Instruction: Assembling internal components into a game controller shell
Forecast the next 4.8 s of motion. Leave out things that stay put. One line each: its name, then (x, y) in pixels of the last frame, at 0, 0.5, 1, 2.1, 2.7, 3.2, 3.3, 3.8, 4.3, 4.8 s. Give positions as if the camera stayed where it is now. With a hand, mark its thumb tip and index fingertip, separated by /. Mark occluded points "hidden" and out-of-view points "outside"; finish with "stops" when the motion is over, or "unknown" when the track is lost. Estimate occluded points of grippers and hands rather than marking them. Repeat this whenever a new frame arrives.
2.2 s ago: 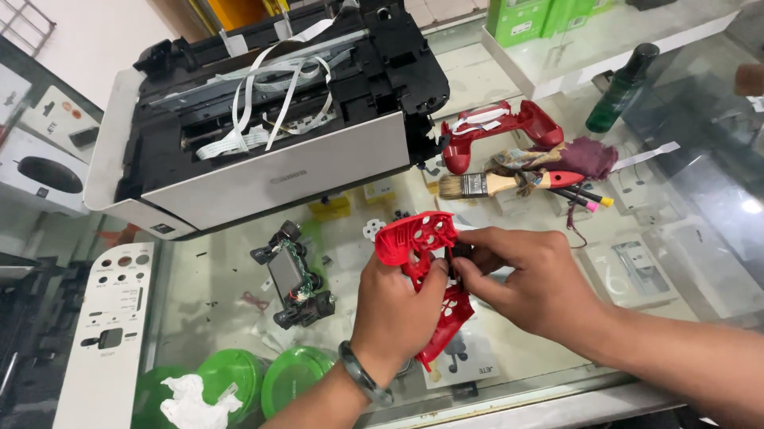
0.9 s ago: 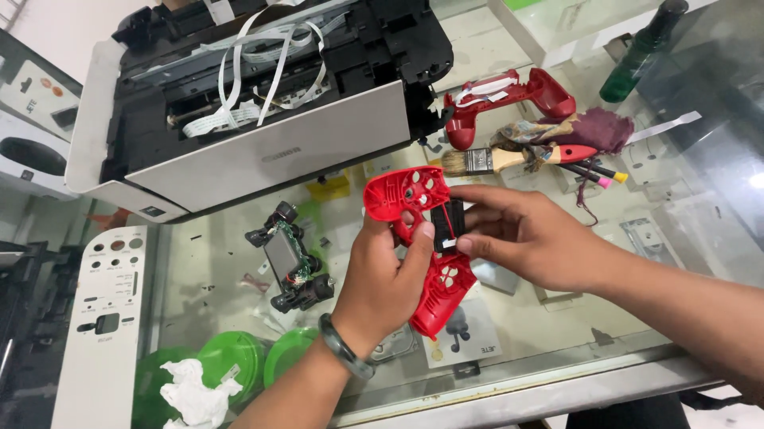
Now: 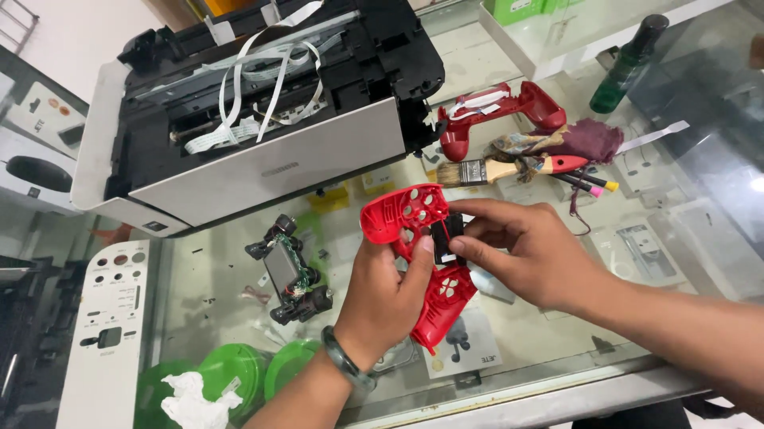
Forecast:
red controller front shell: (419, 259) (422, 252) (417, 253) (425, 259) (413, 251) (422, 267) (426, 273) (417, 274) (410, 267) (410, 267)
black controller touchpad: (448, 238) (450, 227) (451, 231) (461, 248) (468, 252) (468, 267) (468, 265) (470, 264) (452, 261) (445, 242)
left hand: (425, 242)/(412, 233) (438, 244)/(425, 244) (433, 251)/(425, 243) (436, 257)/(423, 230) (424, 248)/(413, 224) (427, 254)/(417, 259) (427, 257)/(418, 262) (410, 250)/(397, 250) (434, 257)/(442, 231) (418, 246)/(430, 226)
right hand: (459, 245)/(447, 210) (470, 236)/(458, 214) (452, 245)/(463, 228) (466, 244)/(451, 223) (478, 253)/(467, 231) (491, 267)/(481, 263) (488, 265)/(477, 261) (491, 257)/(489, 261) (481, 246)/(459, 244) (469, 238)/(457, 230)

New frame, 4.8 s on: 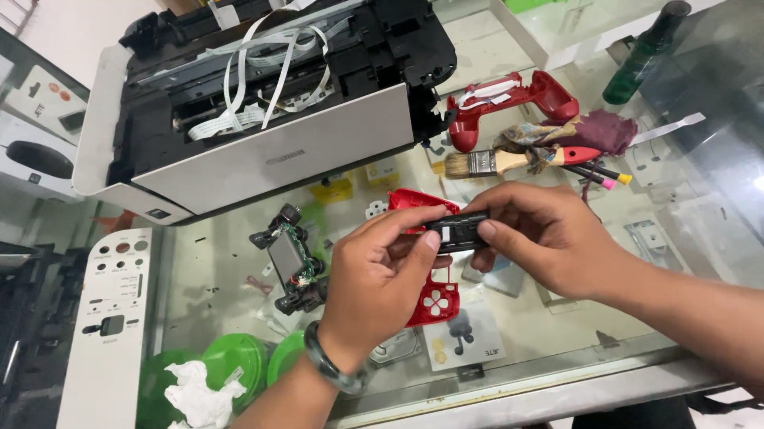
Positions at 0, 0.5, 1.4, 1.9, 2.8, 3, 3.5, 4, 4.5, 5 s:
black controller touchpad: (458, 232) (463, 237) (465, 244) (465, 251) (470, 241) (468, 240) (472, 240) (473, 244) (475, 251) (464, 248)
left hand: (432, 236)/(443, 216) (445, 246)/(446, 219) (454, 249)/(451, 229) (456, 255)/(458, 235) (458, 254)/(458, 230) (458, 254)/(458, 227) (448, 255)/(446, 229) (445, 254)/(445, 231) (448, 256)/(455, 238) (438, 249)/(438, 236)
right hand: (483, 230)/(470, 221) (487, 241)/(476, 232) (488, 238)/(470, 228) (488, 237)/(466, 227) (488, 238)/(481, 235) (489, 238)/(484, 236) (494, 239)/(494, 242) (496, 251)/(493, 247) (493, 258)/(490, 249) (502, 239)/(485, 250)

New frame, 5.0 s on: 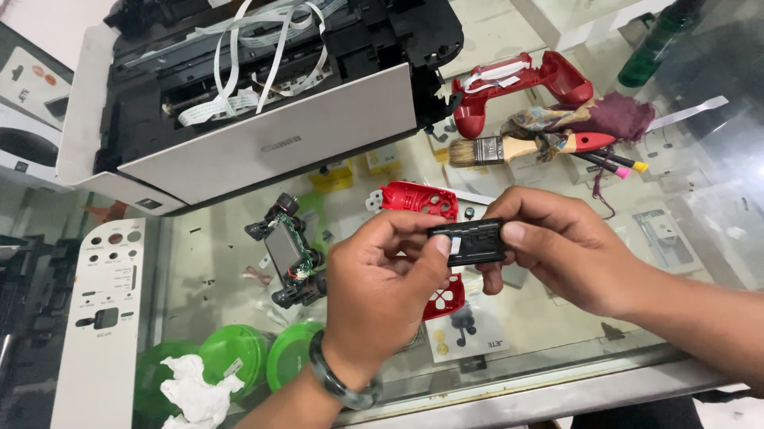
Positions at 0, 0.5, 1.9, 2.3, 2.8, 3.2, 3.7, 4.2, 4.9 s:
black controller touchpad: (469, 242) (468, 238) (468, 234) (473, 231) (472, 231) (472, 216) (475, 212) (469, 210) (464, 210)
left hand: (441, 242)/(441, 228) (441, 242)/(441, 221) (447, 245)/(444, 223) (448, 242)/(446, 220) (444, 234)/(446, 221) (428, 228)/(448, 217) (439, 236)/(453, 214) (445, 228)/(424, 180) (442, 231)/(424, 184)
right hand: (510, 232)/(492, 243) (502, 226)/(485, 241) (491, 244)/(495, 238) (497, 239)/(499, 232) (496, 238)/(498, 232) (504, 232)/(493, 194) (506, 213)/(503, 219) (497, 222)/(501, 219) (494, 216)/(493, 213)

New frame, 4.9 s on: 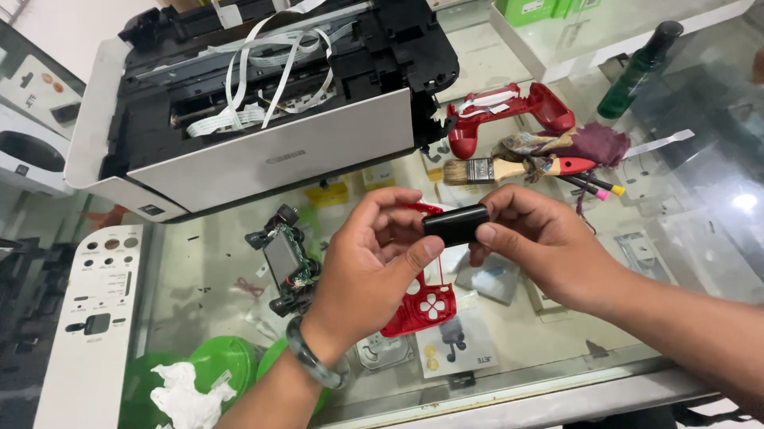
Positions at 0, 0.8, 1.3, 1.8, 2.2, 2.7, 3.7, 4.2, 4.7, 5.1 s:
black controller touchpad: (456, 225) (465, 228) (466, 236) (465, 227) (466, 233) (465, 254) (460, 256) stops
left hand: (436, 244)/(420, 201) (445, 247)/(426, 203) (445, 250)/(434, 211) (441, 242)/(425, 204) (439, 248)/(434, 214) (449, 264)/(451, 227) (445, 267)/(458, 230) (433, 268)/(455, 233) stops
right hand: (484, 232)/(483, 229) (488, 234)/(485, 226) (491, 241)/(488, 237) (491, 236)/(485, 224) (470, 248)/(471, 226) (464, 265)/(462, 251) (464, 266)/(458, 250) (464, 269)/(467, 250) (459, 268)/(459, 252) (457, 264)/(467, 251)

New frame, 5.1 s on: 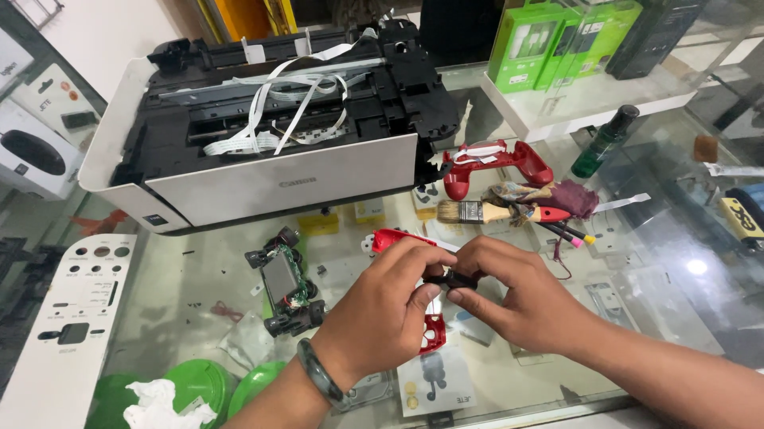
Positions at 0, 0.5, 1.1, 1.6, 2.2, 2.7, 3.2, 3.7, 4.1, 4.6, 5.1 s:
red controller front shell: (406, 293) (406, 293) (406, 293) (408, 293) (408, 285) (415, 285) (418, 285) (423, 274) stops
black controller touchpad: (451, 280) (452, 282) (454, 280) (457, 276) (455, 279) (457, 274) (461, 271) (486, 265) (483, 268) (483, 269) (477, 265)
left hand: (427, 289)/(450, 262) (427, 291)/(450, 261) (437, 288)/(447, 257) (413, 278)/(377, 276) (414, 276)/(389, 270) (416, 270)/(408, 262) (414, 274)/(411, 261) (413, 264)/(413, 261) (398, 274)/(400, 271) (400, 272)/(403, 270) (406, 267)/(409, 259)
right hand: (450, 293)/(459, 281) (448, 299)/(462, 285) (450, 296)/(462, 285) (452, 287)/(468, 286) (454, 287)/(457, 291) (456, 282)/(463, 290) (462, 280)/(462, 285) (484, 270)/(467, 260) (479, 275)/(462, 267) stops

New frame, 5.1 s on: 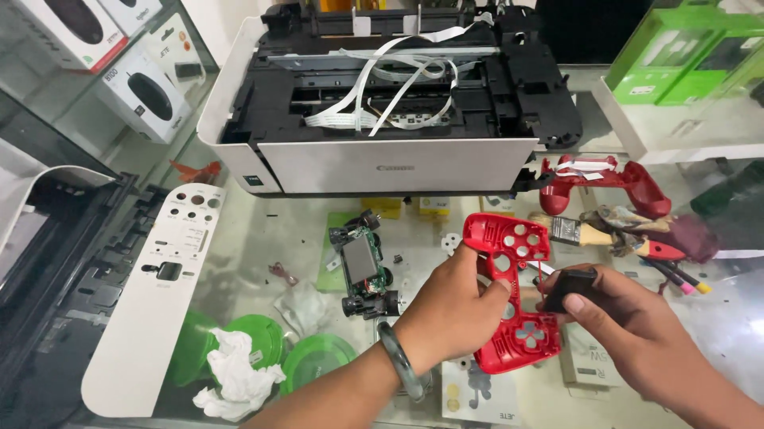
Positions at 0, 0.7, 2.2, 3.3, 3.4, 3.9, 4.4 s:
red controller front shell: (510, 290) (507, 275) (499, 278) (521, 288) (526, 297) (529, 306) (533, 310)
black controller touchpad: (569, 290) (582, 272) (574, 271) (557, 279) (555, 285) (554, 294) (552, 296)
left hand: (499, 278)/(498, 268) (506, 266)/(501, 255) (507, 267)/(501, 235) (531, 279)/(517, 249) (538, 291)/(529, 254) (544, 296)/(542, 253) (549, 299)/(542, 255)
right hand: (572, 296)/(544, 286) (585, 285)/(584, 262) (584, 281)/(552, 234) (570, 293)/(553, 252) (571, 295)/(554, 253) stops

